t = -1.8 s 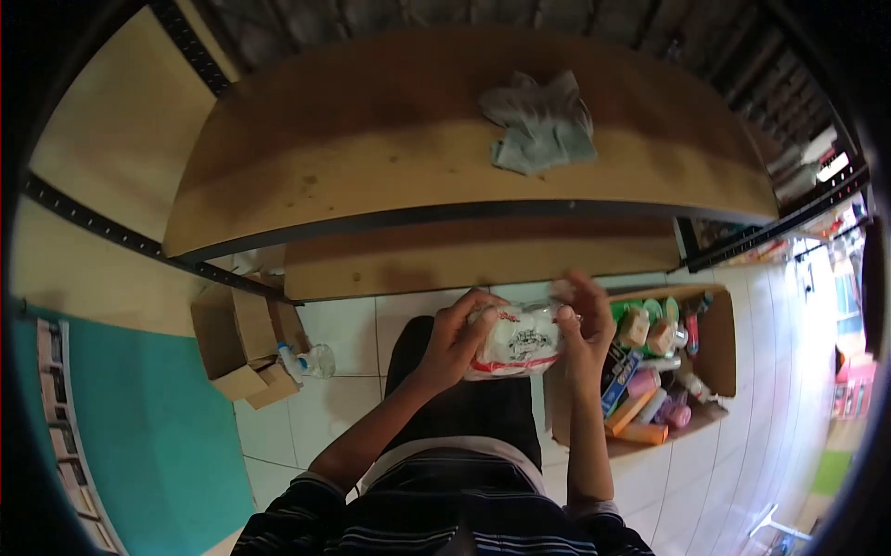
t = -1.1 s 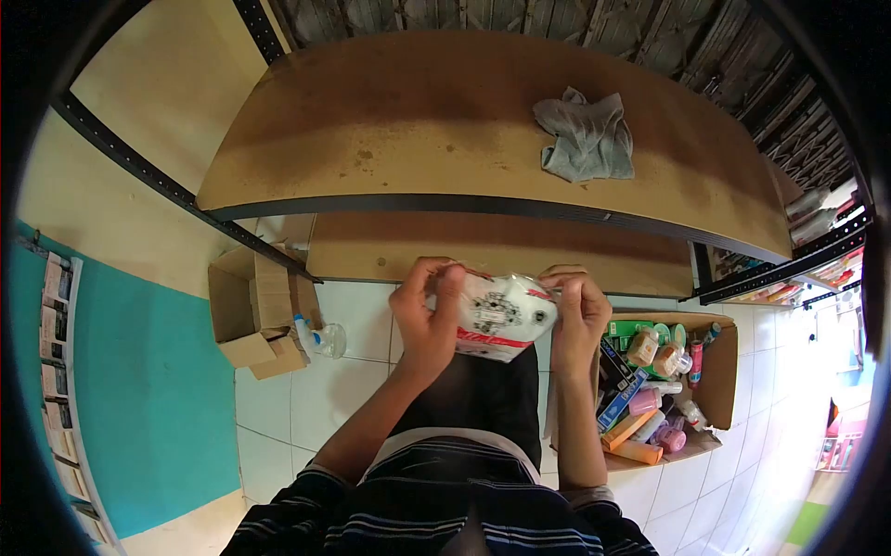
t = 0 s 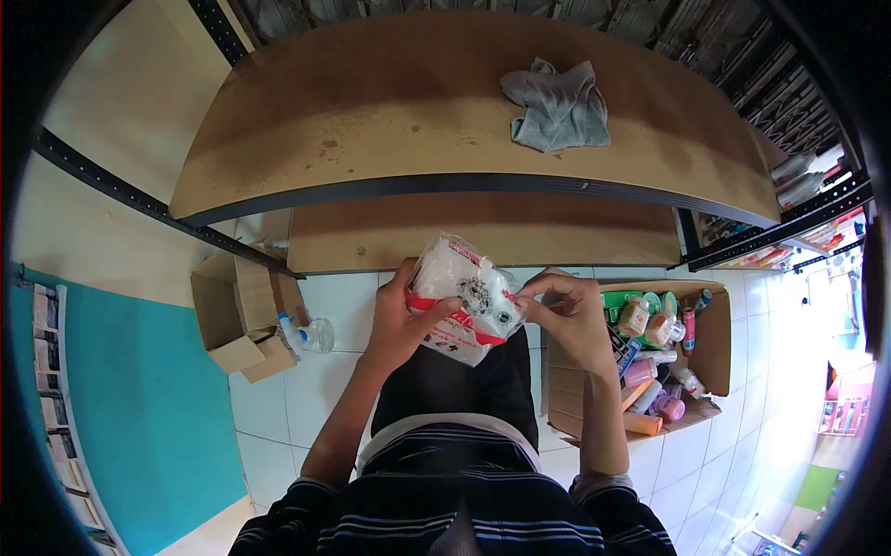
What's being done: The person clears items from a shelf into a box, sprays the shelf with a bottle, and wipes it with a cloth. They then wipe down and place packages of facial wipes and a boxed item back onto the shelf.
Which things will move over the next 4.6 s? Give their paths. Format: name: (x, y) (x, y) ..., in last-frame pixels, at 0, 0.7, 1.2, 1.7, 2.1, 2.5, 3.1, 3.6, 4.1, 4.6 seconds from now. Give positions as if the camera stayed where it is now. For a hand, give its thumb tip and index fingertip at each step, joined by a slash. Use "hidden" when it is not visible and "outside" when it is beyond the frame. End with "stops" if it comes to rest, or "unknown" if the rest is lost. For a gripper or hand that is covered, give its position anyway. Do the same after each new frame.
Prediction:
white wipes package with red stripe: (466, 299) (464, 304) (477, 307) (473, 311) (476, 326) (483, 320) (438, 269) (423, 222) (390, 226) (254, 129)
gray cloth: (558, 106) (558, 106) (558, 106) (558, 106) (558, 106) (558, 106) (540, 111) (451, 263) (463, 295) (318, 216)
left hand: (459, 303)/(440, 268) (468, 307)/(441, 276) (487, 318)/(456, 289) (478, 330)/(452, 297) (457, 324)/(441, 286) (458, 335)/(457, 290) (391, 286)/(415, 265) (430, 295)/(406, 254) (368, 277)/(327, 224) (218, 161)/(230, 119)
right hand: (519, 302)/(515, 296) (514, 316)/(513, 308) (511, 317)/(512, 306) (521, 316)/(524, 308) (548, 301)/(540, 308) (567, 169)/(569, 161) (539, 125)/(525, 99) (460, 333)/(438, 275) (483, 321)/(458, 293) (284, 190)/(314, 137)

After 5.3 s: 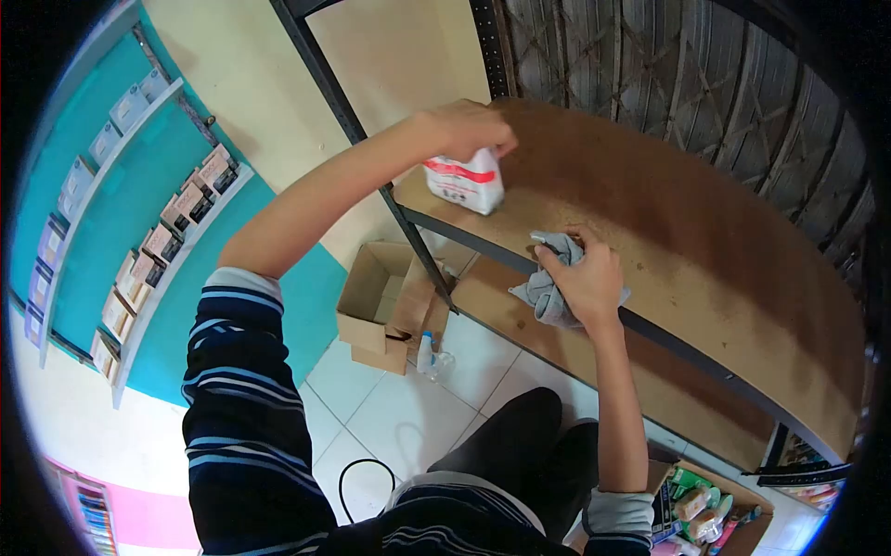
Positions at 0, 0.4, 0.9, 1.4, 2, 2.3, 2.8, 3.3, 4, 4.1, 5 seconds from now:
white wipes package with red stripe: (465, 178) (419, 175) (418, 179) (412, 171) stops
white wipes package with red stripe: outside outside outside outside outside outside outside (736, 499) (691, 389) (687, 388) (618, 429)
gray cloth: (557, 282) (557, 282) (559, 284) (606, 438) outside outside outside outside (685, 440) (685, 433) (584, 473)
left hand: (475, 149)/(497, 153) (413, 151)/(444, 152) (410, 155)/(437, 154) (514, 229)/(556, 191) (649, 454)/(677, 443) (784, 392)/(803, 373) (786, 382)/(802, 363) (750, 479)/(783, 431) (666, 405)/(673, 380) (665, 405)/(670, 377) (596, 405)/(637, 398)
right hand: (545, 251)/(568, 237) (546, 253)/(564, 244) (547, 255)/(566, 247) (615, 398)/(596, 394) outside outside outside (754, 551)/(756, 536) (632, 458)/(668, 420) (654, 458)/(692, 415) (592, 440)/(625, 415)

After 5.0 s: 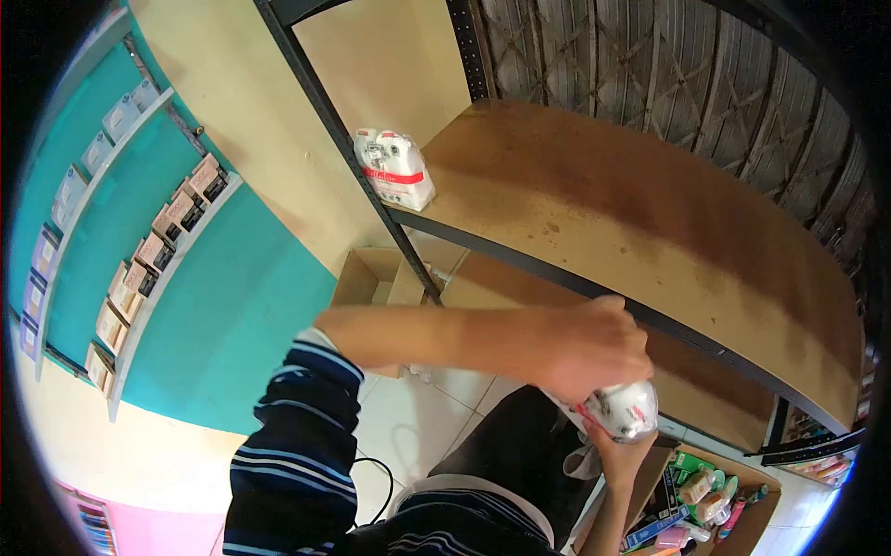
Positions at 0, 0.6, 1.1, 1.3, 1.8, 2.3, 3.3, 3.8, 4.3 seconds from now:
white wipes package with red stripe: (615, 407) (457, 138) (450, 150) (442, 153) (435, 155) (434, 155) (424, 150) stops
gray cloth: (585, 456) (597, 426) (603, 423) (604, 423) (605, 422) (609, 426) (579, 531) (595, 526) (534, 487)
cardboard box of toiletries: (689, 503) (689, 503) (689, 503) (689, 503) (689, 503) (689, 503) (664, 517) stops
long blue carton: (654, 528) (654, 528) (654, 528) (654, 528) (654, 528) (654, 528) (654, 528) (654, 528) (638, 514)
left hand: (590, 382)/(630, 371) (436, 120)/(458, 102) (432, 138)/(469, 128) (418, 139)/(451, 133) (407, 143)/(441, 138) (412, 141)/(451, 124) (540, 417)/(570, 400) (591, 475)/(622, 459) (541, 468)/(554, 461)

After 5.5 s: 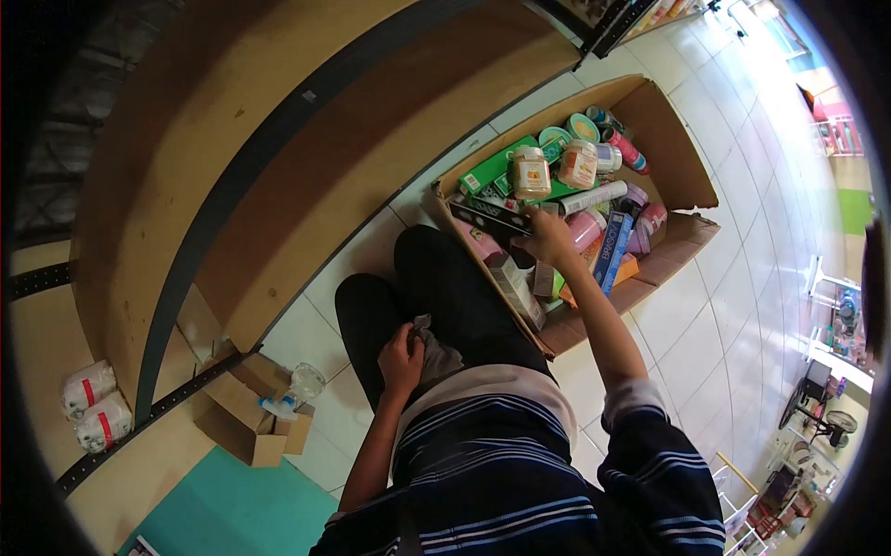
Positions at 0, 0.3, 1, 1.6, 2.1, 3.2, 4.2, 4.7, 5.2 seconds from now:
white wipes package with red stripe: hidden (504, 213) (486, 207) (503, 216) (361, 331) (269, 376) (265, 379) (264, 400) hidden
gray cloth: (434, 354) (435, 349) (426, 350) (400, 367) (400, 367) (404, 355) (319, 344) (345, 438) (431, 382)
long black carton: (491, 215) (607, 239) (606, 240) (606, 240) (606, 240) (606, 240) (606, 240) (606, 240) hidden
left hand: (416, 338)/(411, 325) (417, 334)/(412, 323) (408, 330)/(392, 309) (451, 311)/(426, 271) (328, 310)/(338, 311) (281, 404)/(268, 371) (296, 416)/(247, 368) (257, 433)/(187, 363) unknown
right hand: (519, 240)/(526, 213) (617, 269)/(622, 265) (488, 220)/(485, 198) (530, 233)/(528, 211) (393, 277)/(388, 238) (400, 329)/(402, 310) (329, 291)/(325, 284) (317, 388)/(314, 337) (406, 348)/(407, 350)

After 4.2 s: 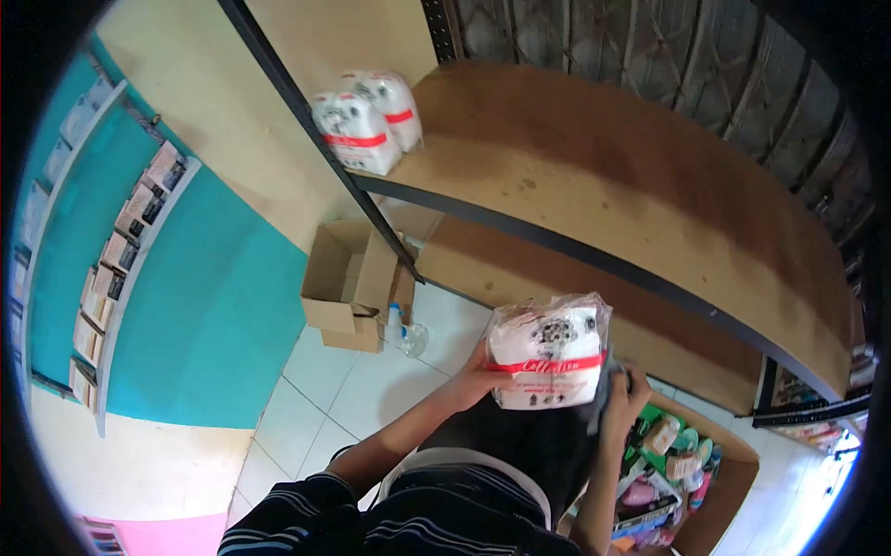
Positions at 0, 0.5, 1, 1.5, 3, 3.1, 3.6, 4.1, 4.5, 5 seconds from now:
white wipes package with red stripe: (548, 354) (572, 372) (509, 42) (426, 85) (415, 79) stops
gray cloth: (607, 392) (572, 441) (523, 460) (529, 453) (732, 244) (719, 226) (624, 196) (605, 117) (487, 168) (538, 97)
left hand: (517, 386)/(523, 326) (548, 376)/(587, 304) (479, 41)/(504, 7) (395, 73)/(426, 57) (495, 310)/(497, 283) (485, 358)/(477, 334) (462, 371)/(421, 379) unknown
right hand: (616, 376)/(614, 369) (576, 402)/(587, 380) (536, 430)/(526, 429) (547, 424)/(530, 427) (725, 249)/(738, 232) (710, 238)/(720, 220) (620, 217)/(600, 194) (577, 109)/(565, 97) (499, 192)/(461, 173) (513, 81)/(499, 70)

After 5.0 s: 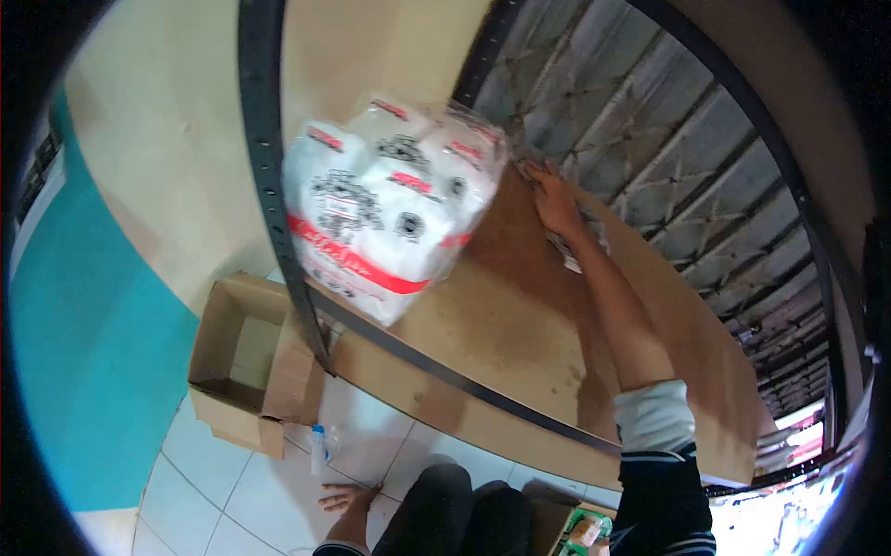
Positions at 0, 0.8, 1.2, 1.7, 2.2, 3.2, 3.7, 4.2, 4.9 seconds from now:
gray cloth: (568, 222) (695, 337) (595, 324) (723, 450) (710, 477) stops
long orange carton: hidden outside outside outside outside outside outside outside (574, 539)
left hand: (378, 486)/(320, 490) (378, 485)/(320, 486) (381, 484)/(323, 485) (366, 488)/(333, 477) (360, 487)/(336, 480) (467, 514)/(463, 491) unknown
right hand: (543, 188)/(529, 165) (681, 319)/(682, 301) (577, 328)/(562, 302) (713, 412)/(709, 405) (690, 534)/(695, 530) outside outside outside (647, 540)/(654, 532)

